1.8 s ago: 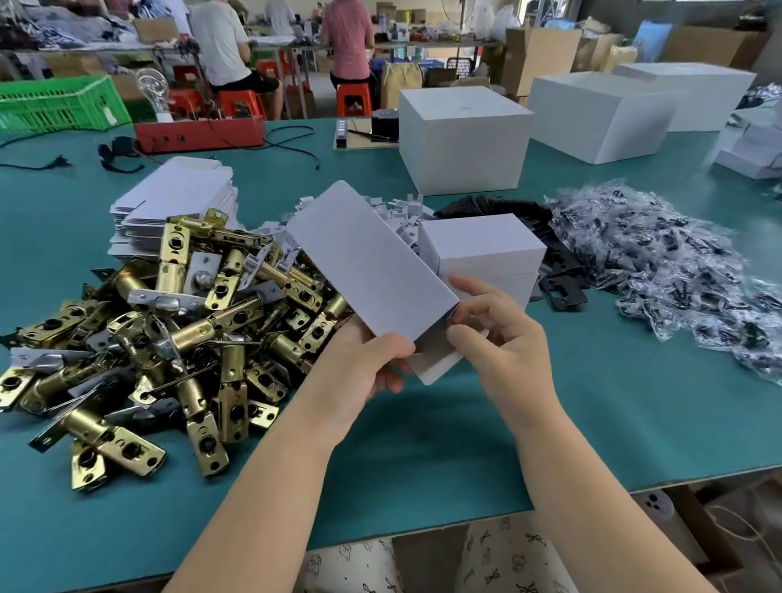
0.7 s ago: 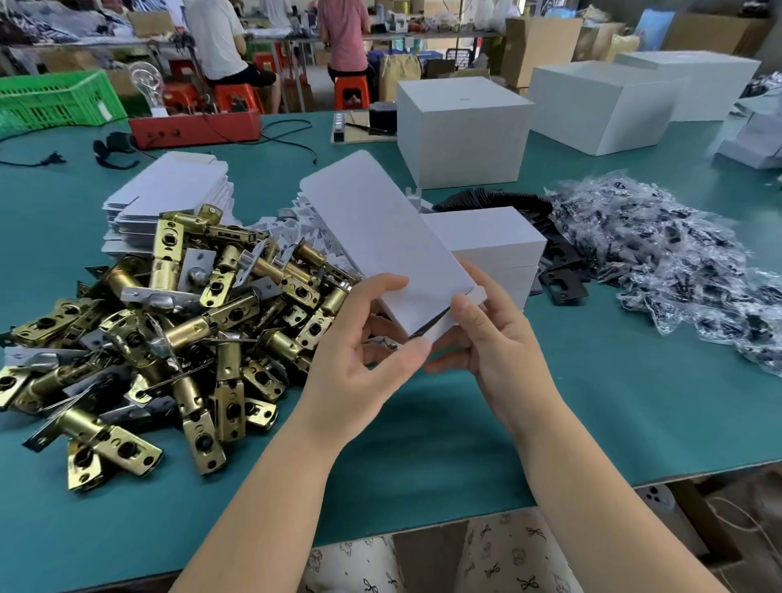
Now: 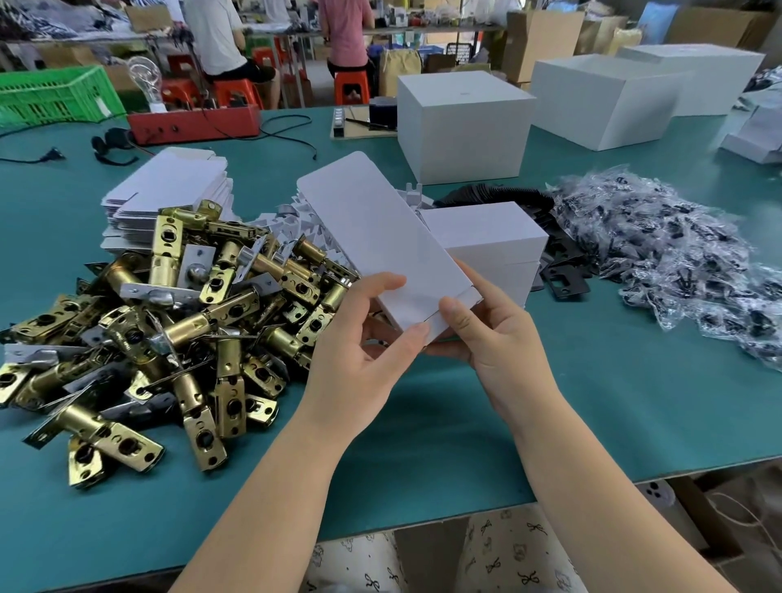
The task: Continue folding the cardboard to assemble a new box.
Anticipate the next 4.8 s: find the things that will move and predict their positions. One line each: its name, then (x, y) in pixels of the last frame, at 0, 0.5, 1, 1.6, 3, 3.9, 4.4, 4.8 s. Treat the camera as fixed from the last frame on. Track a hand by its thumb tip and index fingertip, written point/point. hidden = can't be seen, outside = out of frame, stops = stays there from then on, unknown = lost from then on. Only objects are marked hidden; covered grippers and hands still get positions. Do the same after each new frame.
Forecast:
small white cardboard box: (385, 245) (386, 258) (384, 259) (387, 256) (388, 265) (393, 272) (386, 267) (393, 265)
left hand: (428, 326)/(412, 278) (442, 342)/(407, 282) (447, 348)/(413, 285) (418, 326)/(419, 291) (428, 326)/(403, 272) (410, 310)/(397, 278) (422, 310)/(386, 277) (372, 287)/(388, 281)
right hand: (435, 298)/(433, 261) (449, 290)/(433, 270) (453, 286)/(432, 275) (451, 289)/(431, 272) (434, 298)/(432, 275) (446, 297)/(435, 260) (429, 308)/(426, 267) (448, 297)/(440, 256)

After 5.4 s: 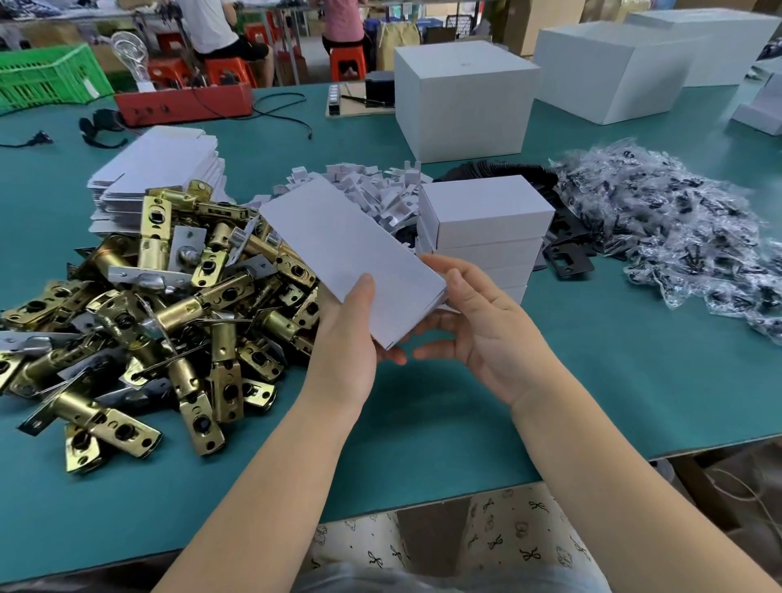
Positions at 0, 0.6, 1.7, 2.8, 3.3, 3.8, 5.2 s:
small white cardboard box: (354, 260) (373, 276) (417, 311) (432, 343) (428, 339) (430, 345) (429, 346)
left hand: (366, 278)/(374, 263) (369, 277)/(398, 281) (425, 301)/(431, 268) (401, 283)/(409, 275) (409, 263)/(429, 253) (424, 284)/(423, 261) (412, 282)/(422, 268)
right hand: (441, 270)/(413, 260) (420, 303)/(423, 258) (436, 295)/(468, 235) (448, 282)/(482, 222) (439, 265)/(453, 268) (436, 287)/(433, 267) (454, 272)/(437, 272)

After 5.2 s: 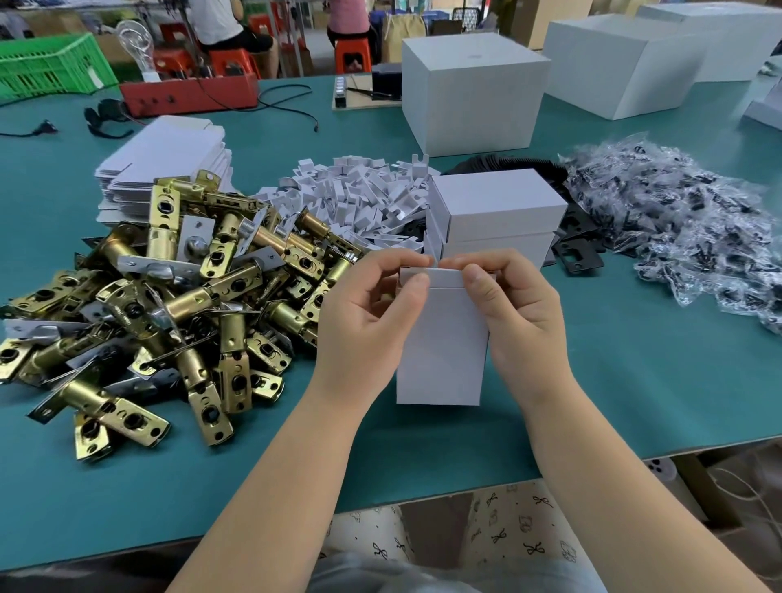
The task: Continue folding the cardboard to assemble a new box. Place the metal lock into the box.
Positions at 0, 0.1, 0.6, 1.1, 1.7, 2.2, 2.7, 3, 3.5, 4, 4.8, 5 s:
small white cardboard box: (441, 339) (443, 338) (454, 331) (455, 341) (453, 317) (451, 313) (450, 309) (450, 313) (451, 308) stops
brass door latch: (292, 322) (292, 322) (292, 322) (292, 322) (292, 322) (292, 322) (292, 322) (292, 322) (317, 337) (337, 350) (266, 216) (265, 115)
left hand: (425, 275)/(435, 260) (433, 276)/(421, 242) (457, 299)/(426, 245) (444, 333)/(469, 274) (455, 315)/(420, 266) (455, 311)/(410, 249) (463, 306)/(406, 246) (404, 253)/(396, 242) (362, 342)/(330, 295) (320, 365)/(340, 341) (257, 169)/(262, 166) (255, 49)/(263, 33)
right hand: (468, 264)/(451, 264) (468, 261)/(454, 261) (502, 189)/(483, 226) (458, 241)/(450, 240) (493, 215)/(461, 241) (511, 252)/(478, 245) (499, 276)/(468, 253) (481, 292)/(488, 260) (477, 308)/(482, 268) (485, 304)/(493, 266) (473, 303)/(494, 246) (468, 303)/(491, 248)

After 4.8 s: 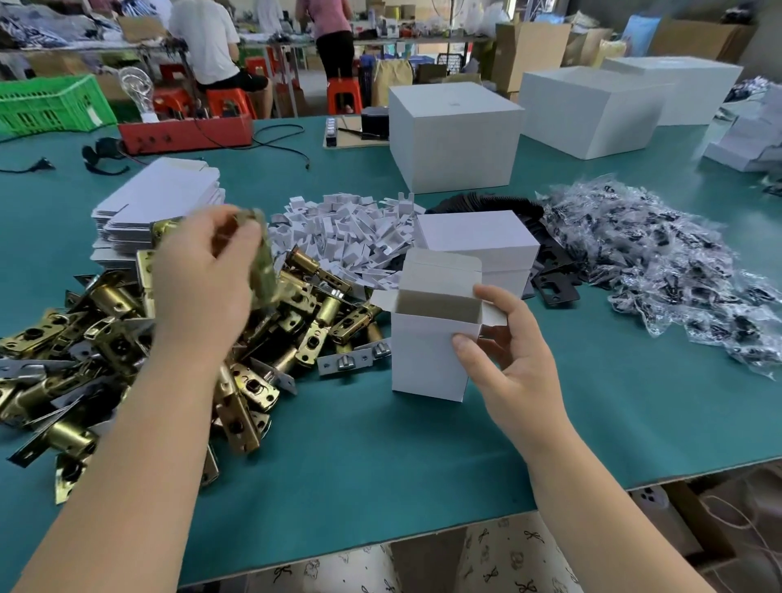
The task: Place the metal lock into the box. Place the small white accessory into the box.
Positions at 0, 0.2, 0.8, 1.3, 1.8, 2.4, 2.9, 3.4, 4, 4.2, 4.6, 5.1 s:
brass door latch: (258, 260) (258, 177) (440, 258) (428, 287) (419, 308) stops
small white plastic accessory: hidden hidden hidden hidden hidden hidden hidden hidden hidden hidden (372, 287) (375, 184)
left hand: (250, 216)/(255, 212) (251, 118)/(258, 107) (439, 227)/(450, 202) (438, 310)/(442, 290) (411, 339)/(421, 286) (416, 343)/(436, 293) (420, 343)/(432, 299) (410, 334)/(422, 297) (343, 251)/(348, 256) (365, 274)/(354, 276) (367, 281)/(358, 284) (375, 185)/(393, 190)
right hand: (454, 340)/(471, 288) (450, 340)/(469, 290) (451, 340)/(466, 287) (447, 343)/(462, 285) (453, 341)/(497, 269) (560, 271)/(556, 262) (619, 304)/(634, 299) (616, 293)/(606, 294) (594, 265)/(594, 254) (608, 266)/(608, 252) (601, 269)/(607, 247) (573, 231)/(562, 219)

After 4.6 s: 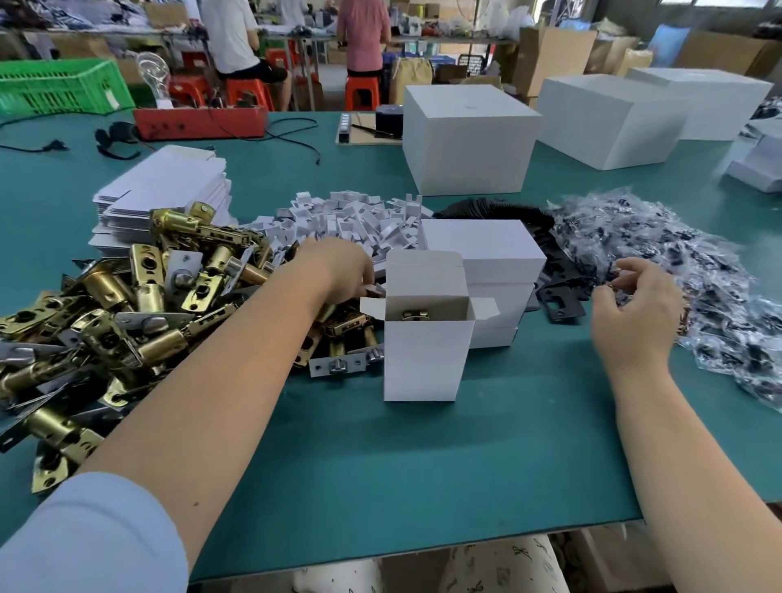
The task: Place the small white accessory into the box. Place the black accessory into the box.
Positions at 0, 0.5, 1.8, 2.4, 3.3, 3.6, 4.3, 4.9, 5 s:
small white plastic accessory: (371, 290) (377, 185) hidden hidden hidden hidden hidden hidden hidden
black strike plate: (561, 303) (561, 303) hidden (567, 296) (453, 257) (410, 305) hidden hidden hidden
left hand: (367, 283)/(357, 286) (377, 186)/(395, 193) (446, 342)/(437, 288) (425, 305)/(450, 290) (433, 349)/(442, 287) (429, 348)/(435, 299) (433, 347)/(444, 287) stops
right hand: (609, 286)/(617, 264) (582, 246)/(572, 232) (503, 252)/(489, 261) (549, 301)/(572, 298) (469, 228)/(460, 211) (413, 288)/(384, 284) (545, 233)/(528, 224) (610, 311)/(620, 296) (620, 303)/(621, 285)

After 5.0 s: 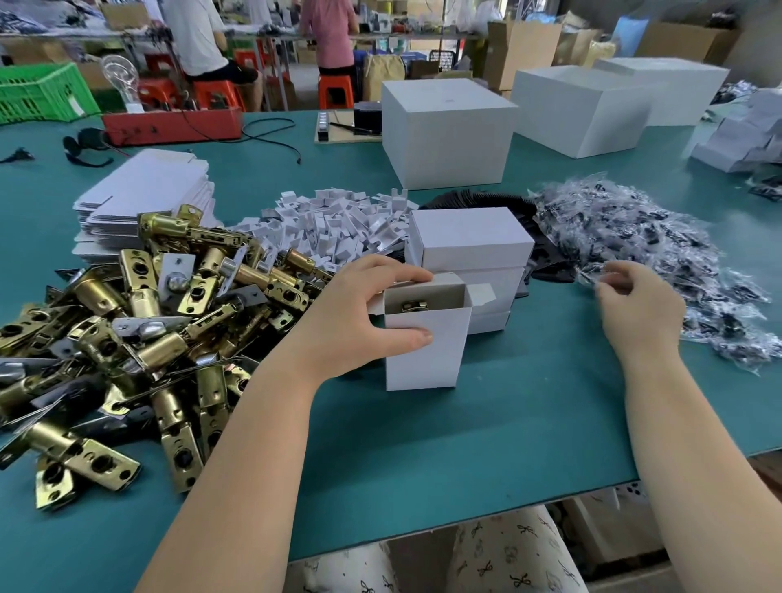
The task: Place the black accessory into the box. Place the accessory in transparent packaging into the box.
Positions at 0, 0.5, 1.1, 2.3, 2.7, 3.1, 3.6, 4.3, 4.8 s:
clear bag of screws: (591, 278) (518, 240) (441, 292) hidden hidden hidden hidden hidden hidden
left hand: (429, 331)/(437, 272) (430, 331)/(437, 274) (429, 333)/(437, 271) (435, 335)/(442, 276) (353, 301)/(384, 263) (401, 287)/(416, 269) (397, 285)/(432, 266) (414, 287)/(433, 275) (409, 290)/(437, 278)
right hand: (604, 282)/(604, 265) (550, 219)/(543, 206) (475, 279)/(432, 272) (430, 297)/(436, 290) (502, 300)/(495, 295) (464, 310)/(444, 304) (463, 301)/(468, 240) (448, 283)/(436, 273) (452, 289)/(433, 286)

